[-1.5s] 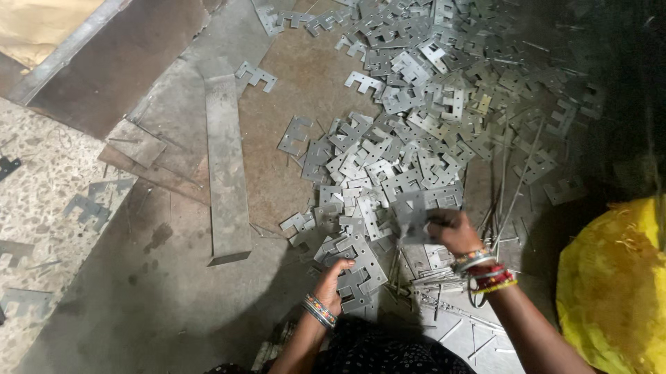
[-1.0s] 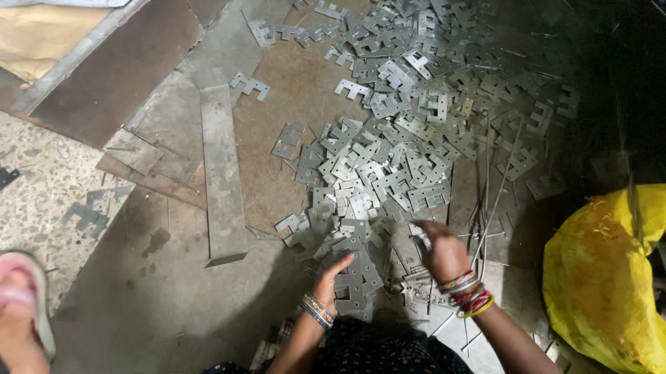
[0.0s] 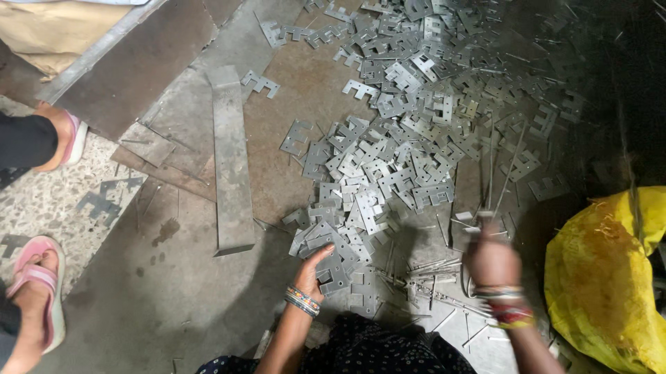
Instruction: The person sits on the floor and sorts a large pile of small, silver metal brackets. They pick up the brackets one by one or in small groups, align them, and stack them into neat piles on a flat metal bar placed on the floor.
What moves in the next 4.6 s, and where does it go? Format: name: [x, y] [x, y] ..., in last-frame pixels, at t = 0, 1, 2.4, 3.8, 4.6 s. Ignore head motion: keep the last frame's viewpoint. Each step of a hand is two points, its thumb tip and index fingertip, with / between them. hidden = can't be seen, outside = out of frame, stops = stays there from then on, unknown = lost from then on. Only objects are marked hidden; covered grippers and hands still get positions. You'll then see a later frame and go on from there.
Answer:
stack of silver metal brackets: [333, 260] [311, 270] [310, 267] [311, 264] [318, 270]
left hand: [329, 248]/[332, 244] [305, 261]/[316, 258] [304, 258]/[314, 251] [303, 247]/[314, 245] [305, 250]/[315, 242]
right hand: [480, 241]/[491, 235] [385, 206]/[365, 203] [352, 240]/[357, 226] [374, 206]/[380, 187] [401, 228]/[382, 220]

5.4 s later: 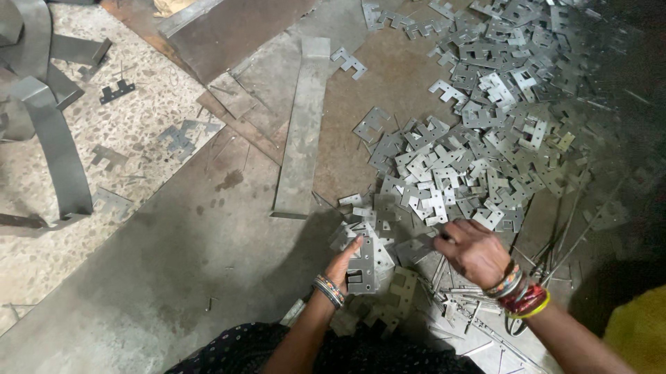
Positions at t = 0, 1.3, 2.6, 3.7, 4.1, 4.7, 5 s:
stack of silver metal brackets: [364, 262] [340, 260] [344, 266] [284, 177] [332, 188] [300, 198] [303, 195]
left hand: [358, 238]/[369, 246] [341, 243]/[349, 243] [342, 246]/[356, 248] [296, 180]/[287, 170] [319, 206]/[321, 176] [300, 186]/[287, 184] [271, 175]/[286, 166]
right hand: [449, 251]/[437, 239] [370, 316]/[372, 290] [410, 266]/[388, 258] [335, 260]/[325, 241] [345, 216]/[359, 166] [325, 203]/[319, 175] [315, 208]/[310, 172]

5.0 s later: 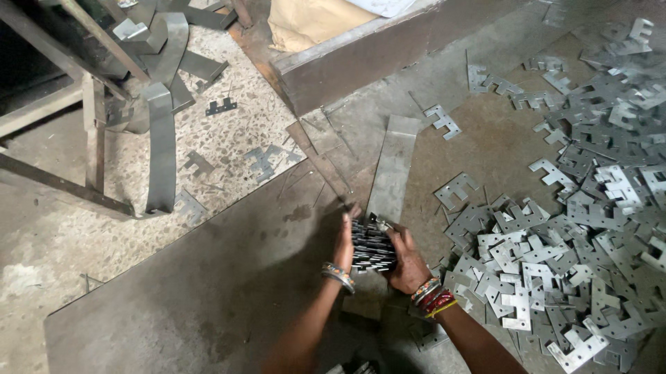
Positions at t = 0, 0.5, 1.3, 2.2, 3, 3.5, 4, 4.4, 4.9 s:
stack of silver metal brackets: [371, 246] [386, 243] [385, 240] [382, 224] [397, 137] stops
stack of silver metal brackets: hidden hidden hidden hidden hidden hidden [445, 320] [470, 330] [465, 322]
left hand: [345, 218]/[359, 209] [361, 207]/[376, 204] [349, 209]/[374, 208] [364, 342]/[375, 323] [371, 334]/[374, 320] [413, 295]/[403, 286] [434, 319]/[432, 304] [476, 355]/[451, 310] [466, 343]/[449, 317]
right hand: [382, 265]/[387, 227] [390, 259]/[413, 220] [388, 267]/[413, 224] [395, 245]/[393, 210] [471, 208]/[478, 176] [473, 309]/[459, 279] [493, 353]/[465, 310] [545, 370]/[557, 364] outside/[543, 370]

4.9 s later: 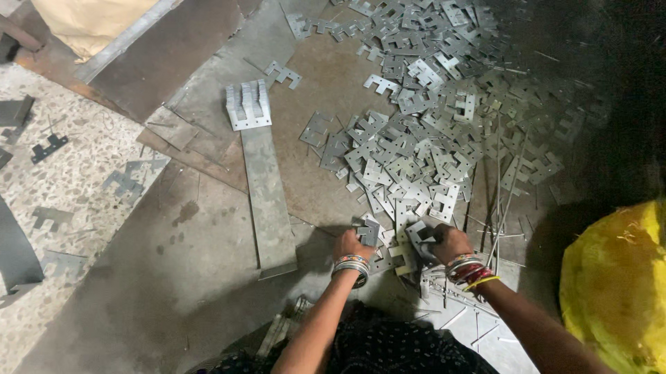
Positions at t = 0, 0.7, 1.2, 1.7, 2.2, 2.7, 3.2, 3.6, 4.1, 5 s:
stack of silver metal brackets: [367, 232] [363, 241] [357, 239] [352, 245] [341, 247] [339, 246] [334, 242] [343, 245] [353, 246] [353, 244]
notched silver metal bracket: [421, 239] [407, 242] hidden hidden hidden hidden hidden hidden hidden hidden
left hand: [374, 247]/[356, 235] [362, 231]/[360, 229] [354, 235]/[365, 234] [332, 223]/[358, 229] [323, 223]/[349, 231] [321, 223]/[345, 233] [320, 222]/[343, 225] [317, 222]/[354, 228] [329, 225]/[360, 229] [327, 220]/[363, 228]
right hand: [428, 246]/[428, 234] [426, 237]/[413, 225] [412, 217]/[422, 202] [399, 248]/[415, 221] [385, 261]/[383, 247] [387, 247]/[377, 224] [382, 233]/[380, 222] [414, 202]/[420, 184] [412, 211]/[405, 193] [440, 210]/[448, 202]

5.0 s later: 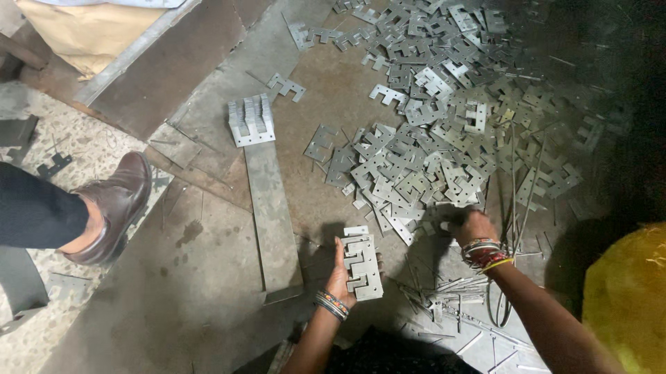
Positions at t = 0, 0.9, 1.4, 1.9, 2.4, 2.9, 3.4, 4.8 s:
notched silver metal bracket: hidden hidden [413, 221] [380, 256] [358, 269] hidden hidden hidden
left hand: [335, 240]/[372, 246] [342, 242]/[378, 249] [339, 244]/[371, 248] [343, 246]/[366, 246] [336, 245]/[367, 249] [356, 257]/[369, 258] [340, 256]/[367, 258] [346, 259]/[363, 262]
right hand: [452, 226]/[460, 217] [456, 226]/[453, 216] [427, 227]/[422, 213] [413, 252]/[411, 244] [416, 226]/[414, 218] [400, 248]/[406, 235] [410, 215]/[414, 196] [410, 218]/[423, 204]

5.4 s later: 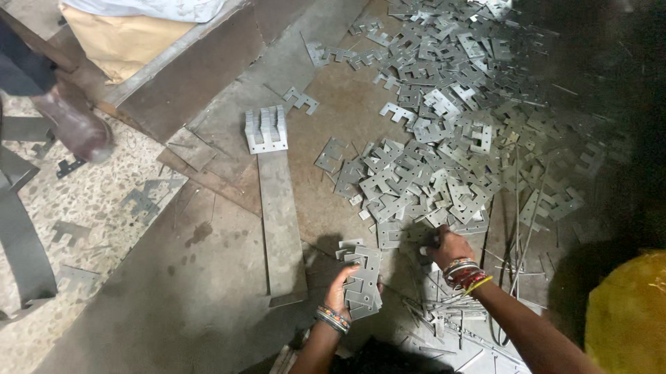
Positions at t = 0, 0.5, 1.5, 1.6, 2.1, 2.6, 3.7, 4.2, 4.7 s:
stack of silver metal brackets: [361, 278] [351, 277] [348, 275] [351, 274] [354, 273] [350, 279] [358, 279] stops
notched silver metal bracket: hidden hidden [400, 248] [396, 245] [357, 267] hidden hidden hidden hidden
notched silver metal bracket: hidden hidden hidden hidden hidden hidden [382, 253] [360, 273] hidden
left hand: [352, 267]/[372, 270] [345, 267]/[360, 265] [334, 258]/[355, 255] [336, 259]/[358, 256] [347, 267]/[364, 268] [337, 264]/[361, 261] [343, 258]/[364, 260] [331, 256]/[364, 256] [330, 257]/[366, 256]
right hand: [426, 250]/[441, 233] [425, 248]/[428, 237] [415, 240]/[404, 223] [409, 239]/[402, 225] [418, 252]/[391, 241] [413, 246]/[395, 237] [396, 260]/[391, 251] [404, 258]/[397, 237] [421, 247]/[417, 238]

